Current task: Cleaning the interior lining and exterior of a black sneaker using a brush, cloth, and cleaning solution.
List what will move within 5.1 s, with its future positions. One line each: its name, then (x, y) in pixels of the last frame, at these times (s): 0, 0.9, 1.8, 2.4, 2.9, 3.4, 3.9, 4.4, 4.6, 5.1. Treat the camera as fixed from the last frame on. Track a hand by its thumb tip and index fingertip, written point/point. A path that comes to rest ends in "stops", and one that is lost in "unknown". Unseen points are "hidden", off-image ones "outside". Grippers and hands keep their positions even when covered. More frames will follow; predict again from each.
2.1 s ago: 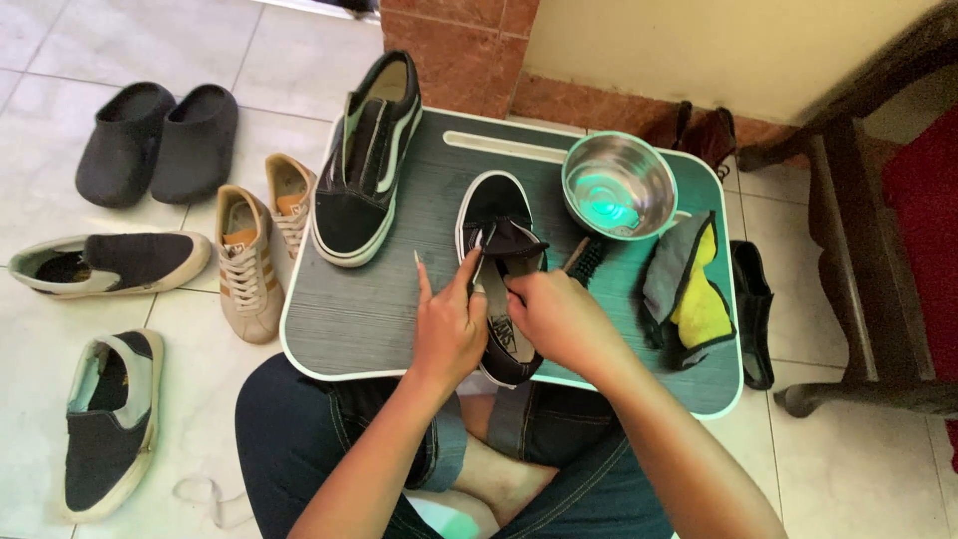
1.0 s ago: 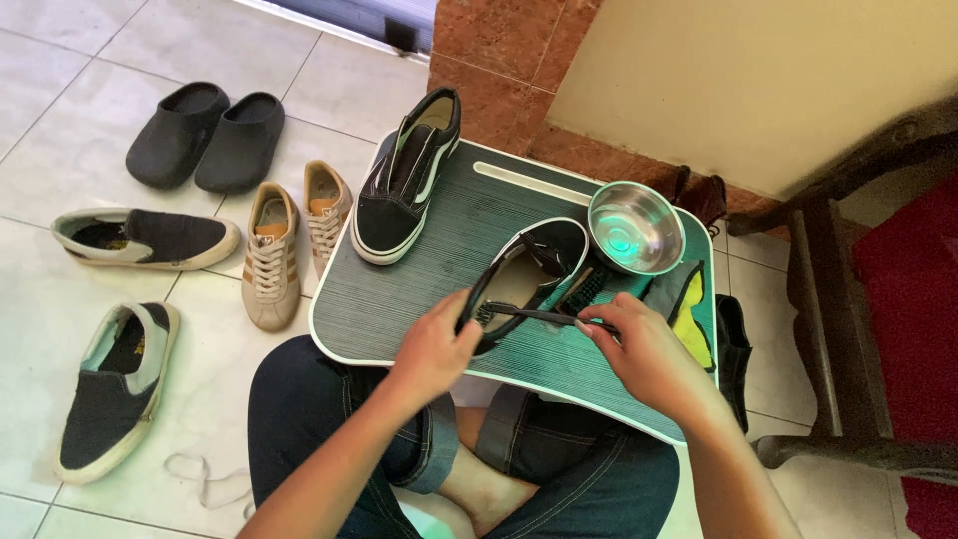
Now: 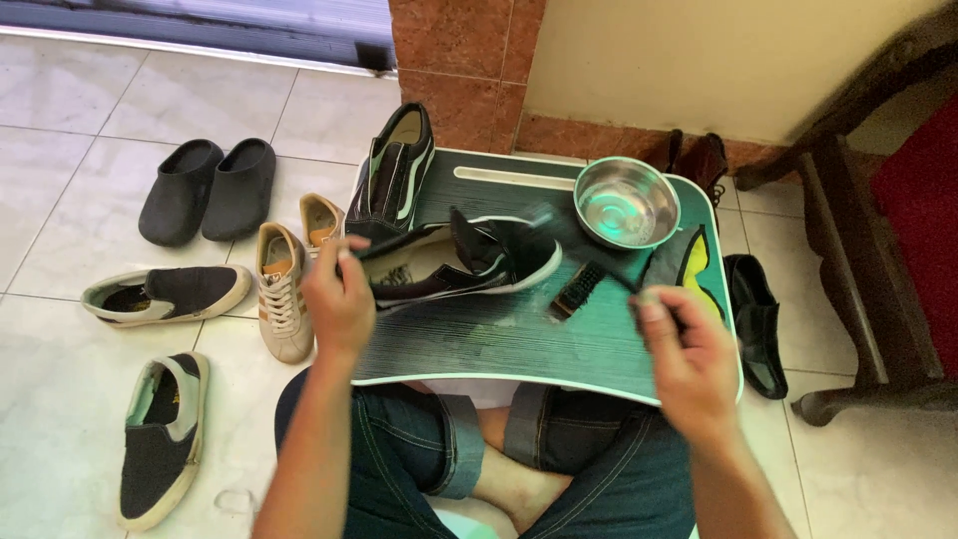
black sneaker with white sole: (457, 262) (511, 311) (510, 307) (508, 308) (507, 321) (505, 317) (505, 318) (509, 318) stops
black toothbrush: (596, 260) (632, 267) (517, 276) (505, 272) (512, 297) (512, 323) (515, 330) (514, 320) (513, 307) (517, 317)
left hand: (343, 256)/(366, 250) (489, 212)/(499, 218) (488, 294)/(456, 246) (476, 296)/(466, 244) (471, 298)/(480, 247) (472, 296)/(482, 248) (475, 298)/(484, 249) (478, 298)/(488, 249) (492, 299)/(493, 252) (498, 308)/(489, 259)
right hand: (650, 304)/(636, 298) (669, 315)/(653, 317) (542, 291)/(531, 280) (515, 288)/(527, 302) (526, 323)/(532, 338) (526, 342)/(534, 364) (537, 351)/(544, 374) (528, 341)/(535, 365) (522, 323)/(529, 340) (530, 337)/(537, 354)

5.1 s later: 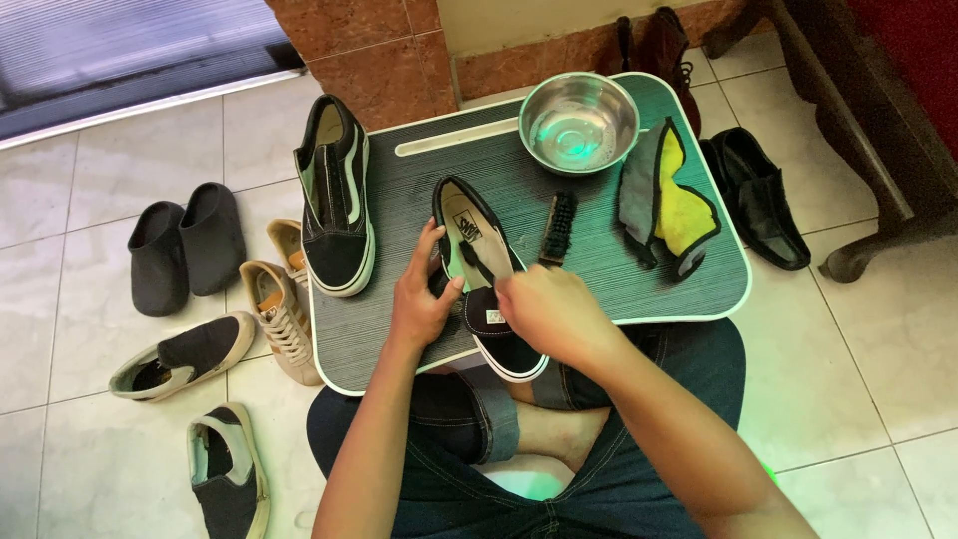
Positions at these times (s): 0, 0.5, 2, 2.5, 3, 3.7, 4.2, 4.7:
black toothbrush: (488, 279) (497, 288) (505, 264) (502, 256) (500, 248) (512, 280) (491, 276) (472, 272)
right hand: (506, 295)/(521, 308) (518, 304)/(533, 319) (529, 293)/(523, 282) (521, 287)/(518, 279) (520, 277)/(514, 268) (540, 307)/(531, 296) (508, 296)/(521, 308) (490, 294)/(502, 308)

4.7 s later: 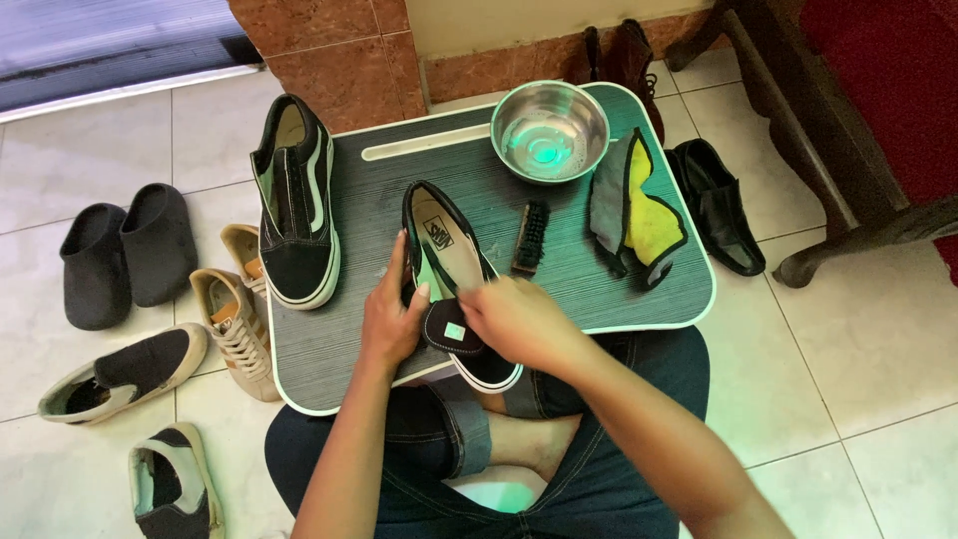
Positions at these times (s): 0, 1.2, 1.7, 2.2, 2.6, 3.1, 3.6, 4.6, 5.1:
black toothbrush: (451, 286) (482, 316) (476, 309) (472, 285) (455, 245) (464, 252) (464, 276) (486, 318) (482, 319)
right hand: (470, 308)/(482, 322) (512, 334)/(519, 346) (502, 333)/(515, 348) (493, 317)/(495, 314) (468, 262)/(466, 265) (476, 281)/(477, 292) (487, 302)/(488, 301) (515, 346)/(526, 356) (512, 351)/(505, 336)

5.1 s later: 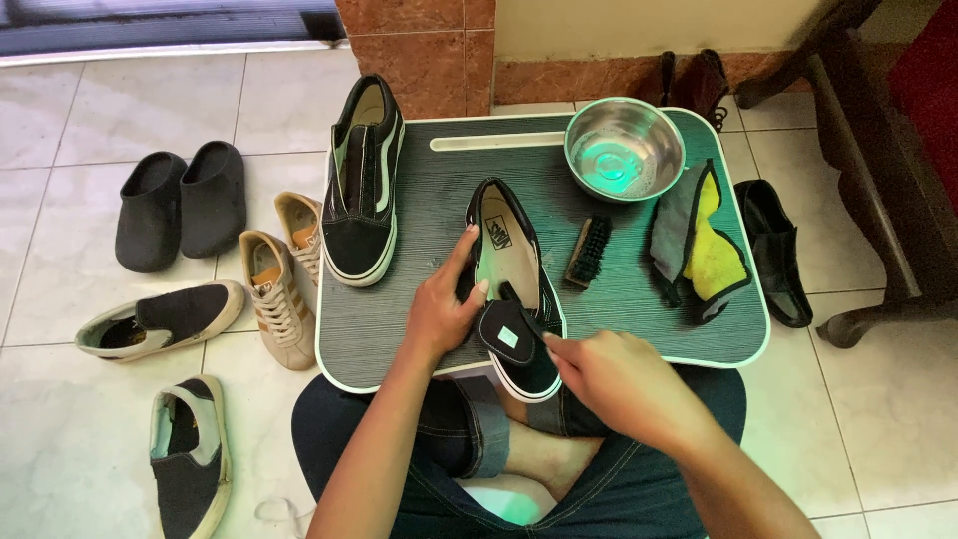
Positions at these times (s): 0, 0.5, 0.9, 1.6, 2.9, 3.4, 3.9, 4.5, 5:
black sneaker with white sole: (512, 289) (510, 287) (510, 287) (512, 288) (512, 288) (512, 288) (513, 287) (513, 284) (486, 289)
black toothbrush: (533, 325) (515, 292) (515, 245) (535, 294) (535, 300) (534, 314) (537, 320) (540, 317) (585, 281)
left hand: (487, 289)/(475, 230) (485, 289)/(475, 231) (486, 286)/(476, 229) (488, 289)/(478, 230) (489, 288)/(480, 230) (489, 288)/(479, 231) (489, 288)/(478, 231) (487, 286)/(474, 227) (451, 267)/(461, 246)
right hand: (561, 362)/(553, 346) (532, 319)/(536, 327) (532, 282)/(530, 274) (557, 328)/(554, 317) (555, 336)/(553, 327) (562, 345)/(569, 355) (565, 352)/(575, 365) (570, 347)/(563, 350) (601, 323)/(587, 301)

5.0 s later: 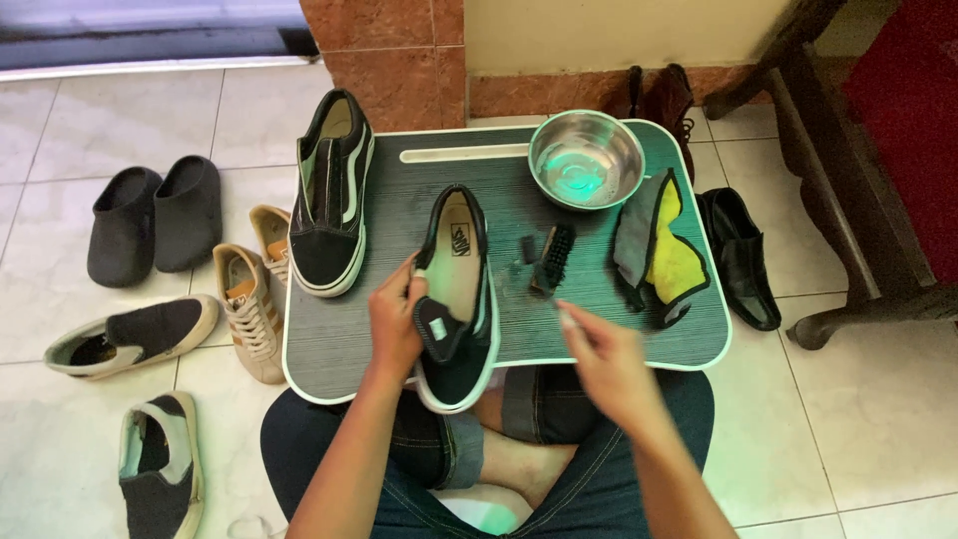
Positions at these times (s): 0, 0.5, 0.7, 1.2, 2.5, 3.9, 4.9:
black sneaker with white sole: (455, 296) (446, 300) (449, 300) (434, 283) (446, 279) (461, 269) (454, 275)
black toothbrush: (545, 284) (502, 287) stops
gray and yellow cloth: (659, 249) (659, 249) (655, 235) (680, 274) (437, 186) (456, 195) (445, 237)
left hand: (420, 275)/(430, 254) (413, 271)/(418, 245) (418, 269)/(422, 242) (400, 248)/(412, 237) (405, 261)/(403, 226) (415, 258)/(418, 232) (415, 256)/(419, 242)
right hand: (567, 327)/(554, 306) (560, 275)/(592, 265) (625, 249)/(678, 235) (659, 282)/(682, 279) (455, 222)/(458, 226) (445, 214)/(441, 199) (453, 265)/(462, 269)

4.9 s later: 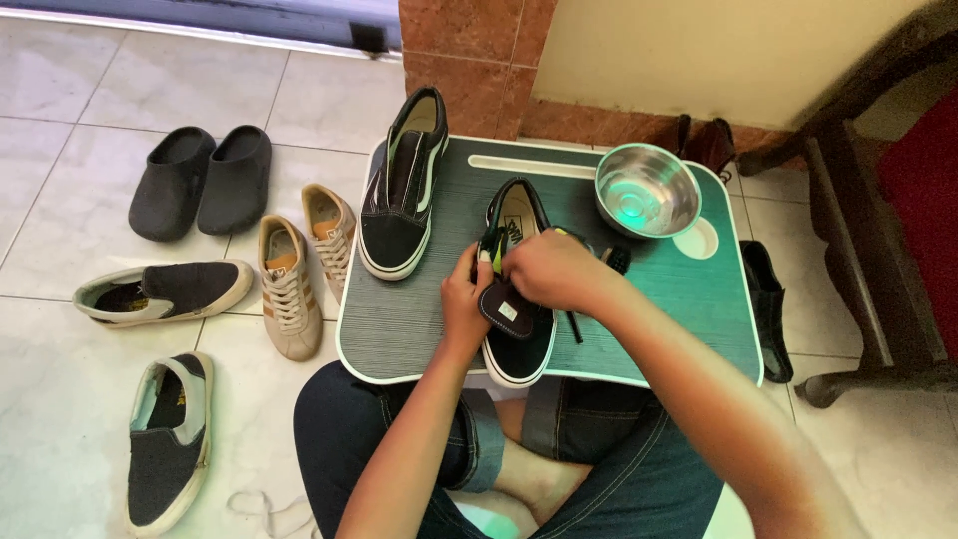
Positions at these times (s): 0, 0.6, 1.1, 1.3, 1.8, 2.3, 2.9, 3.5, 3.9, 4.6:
black sneaker with white sole: (516, 284) (525, 285) (521, 259) (524, 222) (521, 264) (514, 267) (497, 268) (498, 263) (496, 268) (508, 272)
gray and yellow cloth: (521, 247) (595, 239) (614, 219) (643, 287) (549, 341) (555, 369) (514, 235) (524, 247) (524, 284) (527, 277)
left hand: (485, 260)/(486, 248) (520, 338)/(544, 312) (492, 312)/(512, 302) (458, 192)/(487, 186) (503, 187)/(519, 195) (518, 217)/(493, 131) (479, 208)/(489, 222) (483, 209)/(492, 208) (464, 196)/(478, 195) (479, 199)/(490, 203)
right hand: (518, 275)/(523, 280) (571, 225)/(544, 230) (600, 185)/(582, 197) (653, 258)/(641, 257) (527, 309)/(527, 309) (497, 340)/(509, 326) (501, 270)/(487, 260) (497, 259)/(498, 268) (512, 304)/(515, 315) (507, 282)/(512, 290)

